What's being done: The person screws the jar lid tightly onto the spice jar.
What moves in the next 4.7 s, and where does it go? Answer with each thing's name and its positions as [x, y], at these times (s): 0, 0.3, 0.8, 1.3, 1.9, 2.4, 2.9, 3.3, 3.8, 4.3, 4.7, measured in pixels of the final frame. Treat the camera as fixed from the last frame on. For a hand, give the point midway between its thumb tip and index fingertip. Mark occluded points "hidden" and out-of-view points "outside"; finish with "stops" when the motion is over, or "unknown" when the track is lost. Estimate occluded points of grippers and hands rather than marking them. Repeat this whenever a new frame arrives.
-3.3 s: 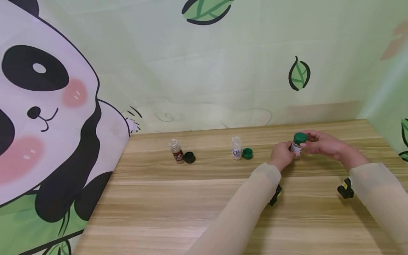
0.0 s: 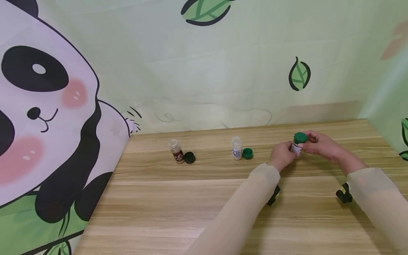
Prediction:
left hand: [288, 148] [288, 148] [282, 147] [280, 146] [282, 154] [281, 167] [263, 172] [246, 171] [224, 151] [228, 143] [230, 140]
right hand: [288, 140] [288, 140] [287, 141] [292, 139] [308, 143] [302, 153] [290, 165] [280, 164] [263, 152] [249, 140] [244, 138]

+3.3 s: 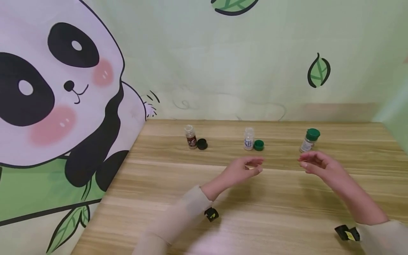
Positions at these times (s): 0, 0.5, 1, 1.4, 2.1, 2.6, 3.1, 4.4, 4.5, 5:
green jar lid: [259, 145] [259, 145] [259, 145] [259, 145] [259, 145] [259, 144] [259, 145] [262, 140] [263, 139] [261, 134]
left hand: [256, 161] [236, 141] [240, 134] [242, 132] [246, 135] [246, 140] stops
right hand: [291, 158] [275, 145] [262, 133] [256, 131] [252, 140] [251, 143] [252, 143] [254, 139] [255, 138] [253, 133]

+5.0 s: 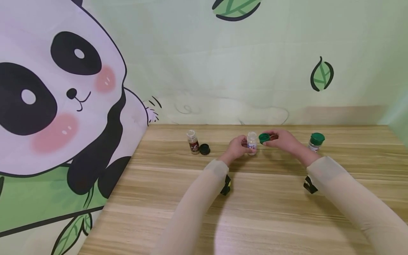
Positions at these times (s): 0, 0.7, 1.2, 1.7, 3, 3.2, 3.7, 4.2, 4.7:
green jar lid: [264, 138] [262, 134] [257, 131] [253, 132] stops
right hand: [256, 137] [252, 134] [247, 132] [245, 134] stops

